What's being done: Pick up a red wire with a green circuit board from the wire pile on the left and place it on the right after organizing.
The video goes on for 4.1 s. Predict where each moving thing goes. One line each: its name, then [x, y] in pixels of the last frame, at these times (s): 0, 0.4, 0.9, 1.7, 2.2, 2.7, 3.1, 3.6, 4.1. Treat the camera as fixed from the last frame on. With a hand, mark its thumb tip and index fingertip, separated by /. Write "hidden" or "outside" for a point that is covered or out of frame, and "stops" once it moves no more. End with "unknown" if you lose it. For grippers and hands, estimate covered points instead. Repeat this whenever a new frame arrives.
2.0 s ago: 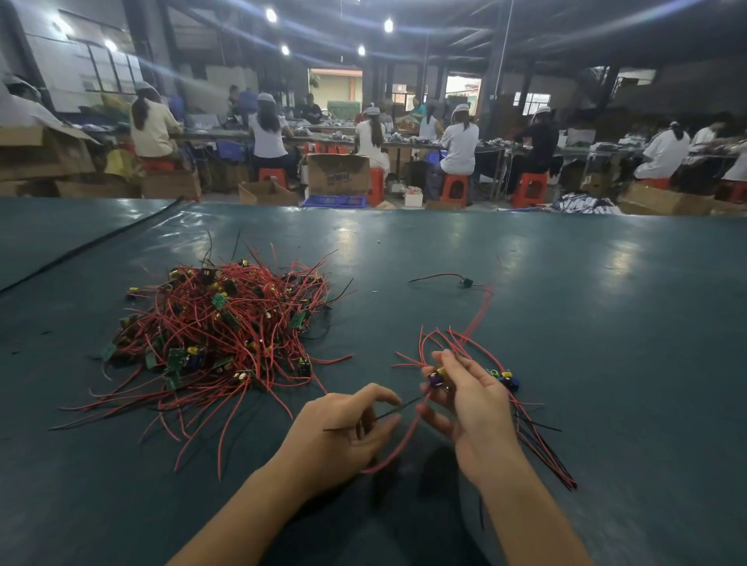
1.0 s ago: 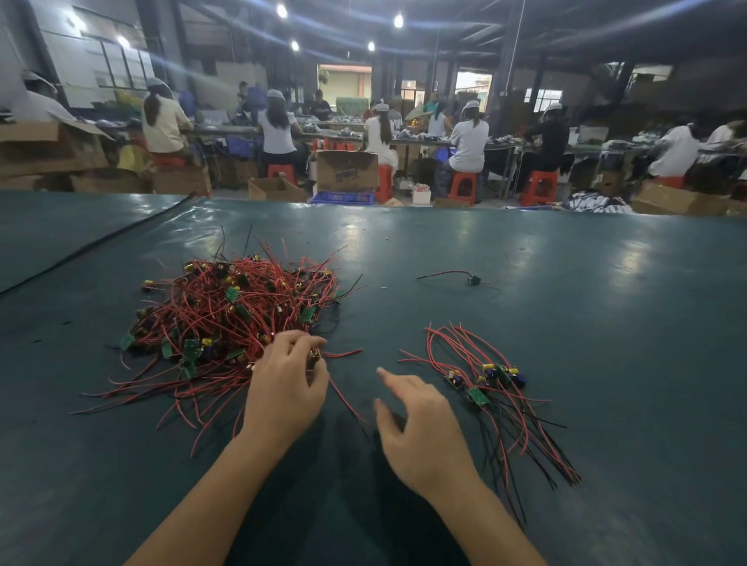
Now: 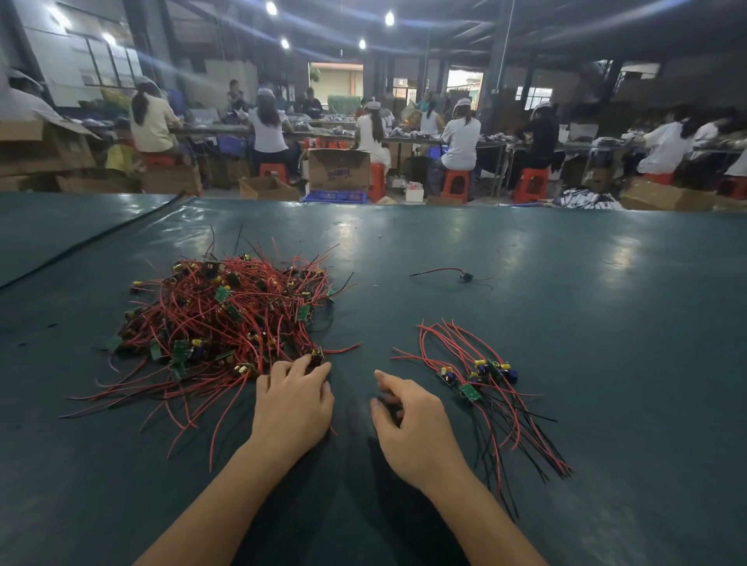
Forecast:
small circuit board with red and black wires: [316, 357] [359, 375] [398, 383] [385, 368] [386, 370] [389, 373] [389, 377] [379, 386] [370, 379]
left hand: [326, 376]/[328, 352] [348, 389]/[360, 381] [382, 392]/[391, 387] [374, 357]/[376, 368] [377, 352]/[384, 369] [390, 367]/[407, 392] [396, 369]/[410, 399] [393, 371]/[385, 408] [380, 357]/[383, 403]
right hand: [373, 397]/[375, 361] [374, 397]/[376, 362] [397, 363]/[397, 352] [395, 359]/[389, 363] [395, 358]/[385, 358] [390, 367]/[377, 369] [389, 365]/[376, 381] [442, 344]/[437, 353] [404, 345]/[391, 362]

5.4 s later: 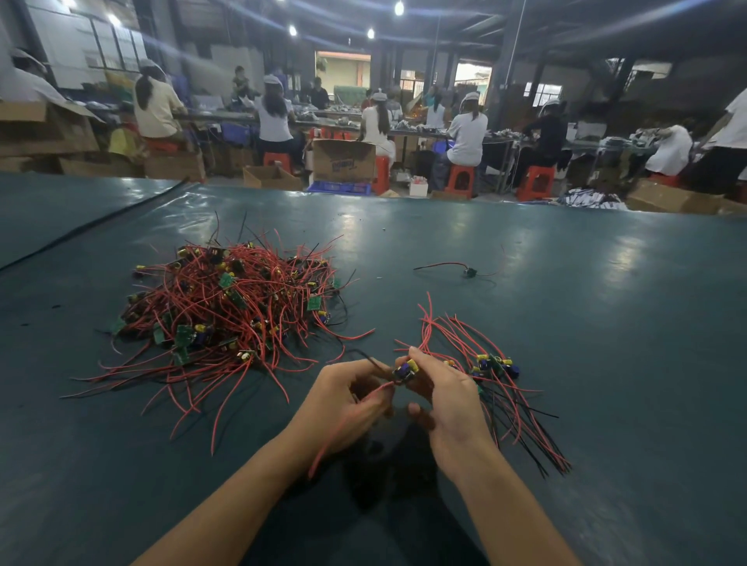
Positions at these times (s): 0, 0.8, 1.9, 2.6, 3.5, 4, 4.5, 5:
small circuit board with red and black wires: [405, 371] [363, 344] [394, 366] [391, 378] [388, 378] [377, 363] [459, 339] [474, 352]
left hand: [388, 385]/[402, 388] [359, 338]/[369, 345] [400, 356]/[401, 395] [396, 365]/[394, 400] [394, 369]/[386, 397] [385, 336]/[361, 389] [372, 343]/[379, 377] [340, 354]/[337, 333]
right hand: [402, 347]/[391, 359] [378, 367]/[378, 353] [398, 351]/[386, 363] [469, 334]/[461, 345] [451, 333]/[448, 348] [376, 346]/[363, 373] [463, 344]/[453, 343] [434, 353]/[443, 341]

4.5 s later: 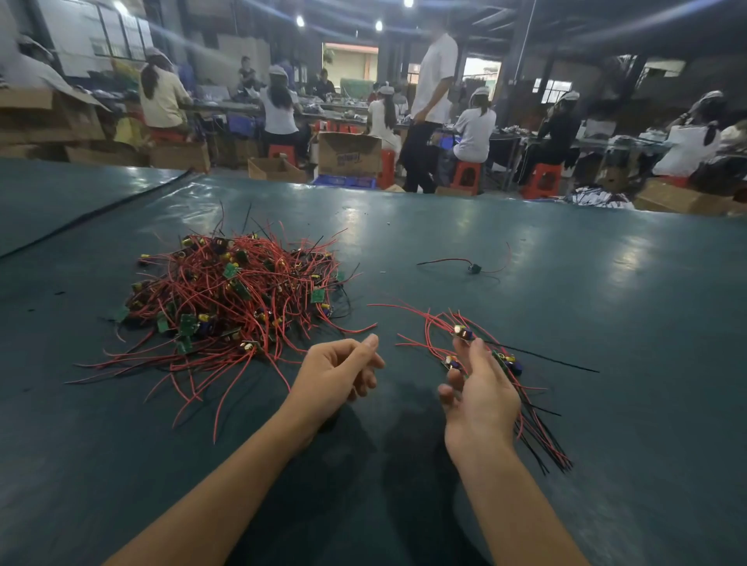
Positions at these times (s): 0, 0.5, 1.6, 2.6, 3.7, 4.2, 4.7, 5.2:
small circuit board with red and black wires: [463, 334] [477, 348] stops
small circuit board with red and black wires: hidden hidden [368, 303] [384, 377] [394, 364] [395, 364] [391, 361] [398, 363]
left hand: [376, 336]/[382, 370] [343, 346]/[340, 325] [362, 310]/[372, 315] [391, 370]/[360, 386] [404, 361]/[402, 366] [402, 360]/[401, 374] [401, 362]/[405, 365] [405, 362]/[403, 381]
right hand: [467, 339]/[457, 338] [437, 348]/[446, 336] [419, 344]/[427, 329] [388, 347]/[390, 367] [401, 352]/[390, 356] [456, 336]/[451, 338] [398, 350]/[383, 360] [481, 326]/[457, 334]

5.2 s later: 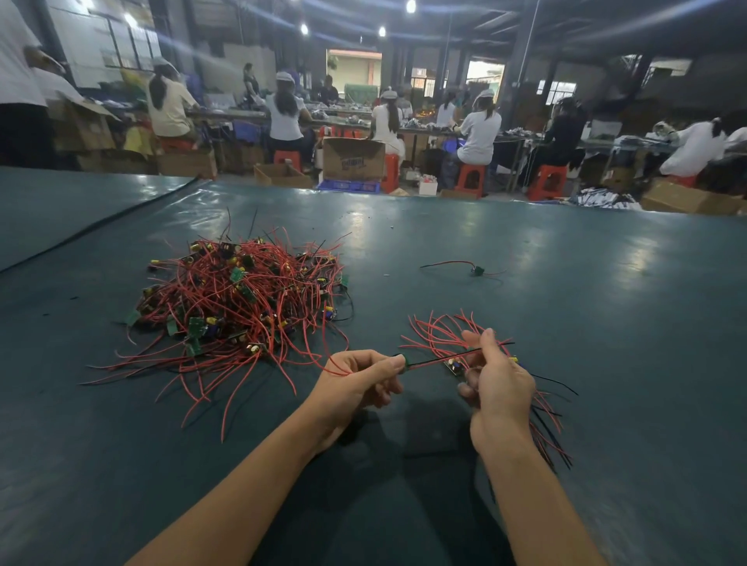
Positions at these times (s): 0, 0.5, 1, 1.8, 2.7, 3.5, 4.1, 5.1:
small circuit board with red and black wires: [400, 363] [356, 330] [388, 370] [391, 360] [398, 368] [391, 361] [407, 366] [456, 349]
left hand: [406, 363]/[404, 381] [362, 329]/[369, 333] [399, 351]/[391, 380] [405, 342]/[404, 384] [397, 355]/[402, 393] [391, 347]/[388, 391] [409, 360]/[401, 397] [405, 383]/[409, 382]
right hand: [482, 327]/[458, 335] [480, 317]/[440, 328] [400, 339]/[381, 355] [404, 348]/[388, 362] [405, 354]/[386, 369] [446, 332]/[429, 350] [483, 327]/[467, 332] [462, 324]/[456, 371]

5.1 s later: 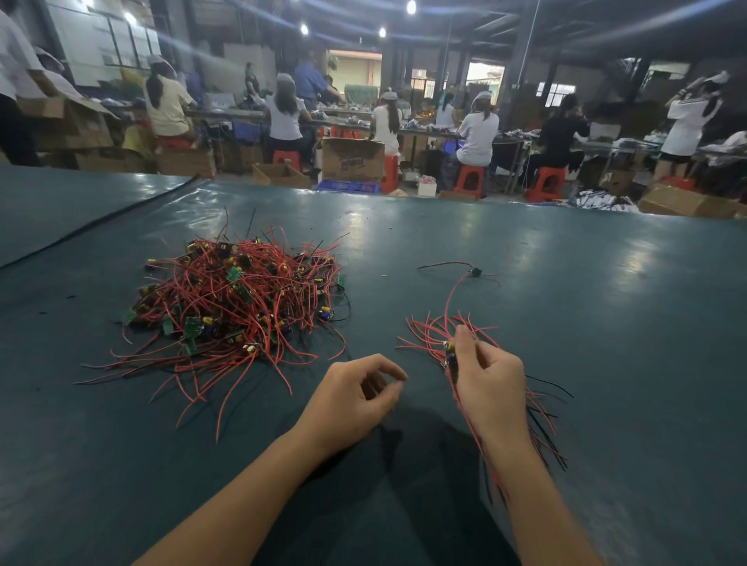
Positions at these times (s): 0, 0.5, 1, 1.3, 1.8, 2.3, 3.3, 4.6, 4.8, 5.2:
small circuit board with red and black wires: [452, 350] [452, 358] [452, 366] stops
small circuit board with red and black wires: [251, 348] [251, 348] [285, 347] [308, 347] [351, 346] [406, 352] [394, 361] [372, 362] [368, 363] [378, 370]
left hand: [400, 384]/[405, 383] [370, 361]/[372, 357] [315, 353]/[309, 338] [271, 351]/[279, 323] [362, 354]/[364, 311] [396, 371]/[394, 355] [387, 346]/[387, 354] [400, 350]/[396, 390] [396, 350]/[393, 393] [393, 346]/[404, 385]
right hand: [458, 325]/[452, 372] [410, 354]/[411, 347] [391, 378]/[398, 356] [394, 377]/[401, 357] [394, 368]/[397, 360] [407, 347]/[406, 339] [400, 347]/[394, 360] [453, 340]/[446, 339] [466, 340]/[456, 339] [386, 348]/[374, 364]

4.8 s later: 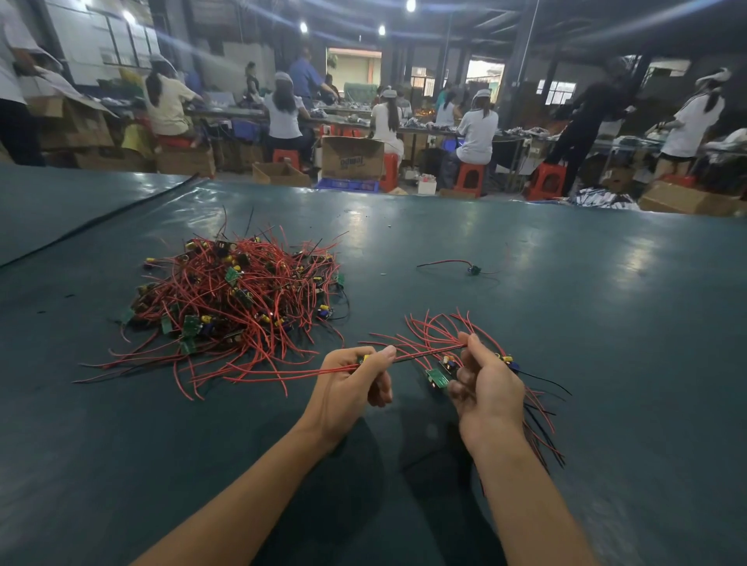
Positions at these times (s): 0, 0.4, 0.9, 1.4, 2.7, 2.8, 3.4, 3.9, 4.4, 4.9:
small circuit board with red and black wires: [365, 361] [376, 368] [385, 370] [343, 344] [390, 370] [392, 371] [394, 349] [364, 358] [372, 364] [359, 356]
left hand: [393, 347]/[391, 390] [391, 344]/[402, 383] [392, 349]/[390, 388] [355, 321]/[355, 363] [392, 350]/[411, 368] [404, 350]/[406, 380] [407, 373]/[395, 387] [390, 340]/[386, 386] [403, 347]/[379, 399] [385, 331]/[384, 384]
right hand: [464, 337]/[454, 337] [383, 346]/[372, 361] [458, 330]/[443, 333] [480, 326]/[464, 328] [388, 348]/[385, 359] [393, 344]/[385, 361] [400, 340]/[388, 351] [390, 342]/[379, 351] [476, 326]/[458, 331] [492, 348]/[405, 322]

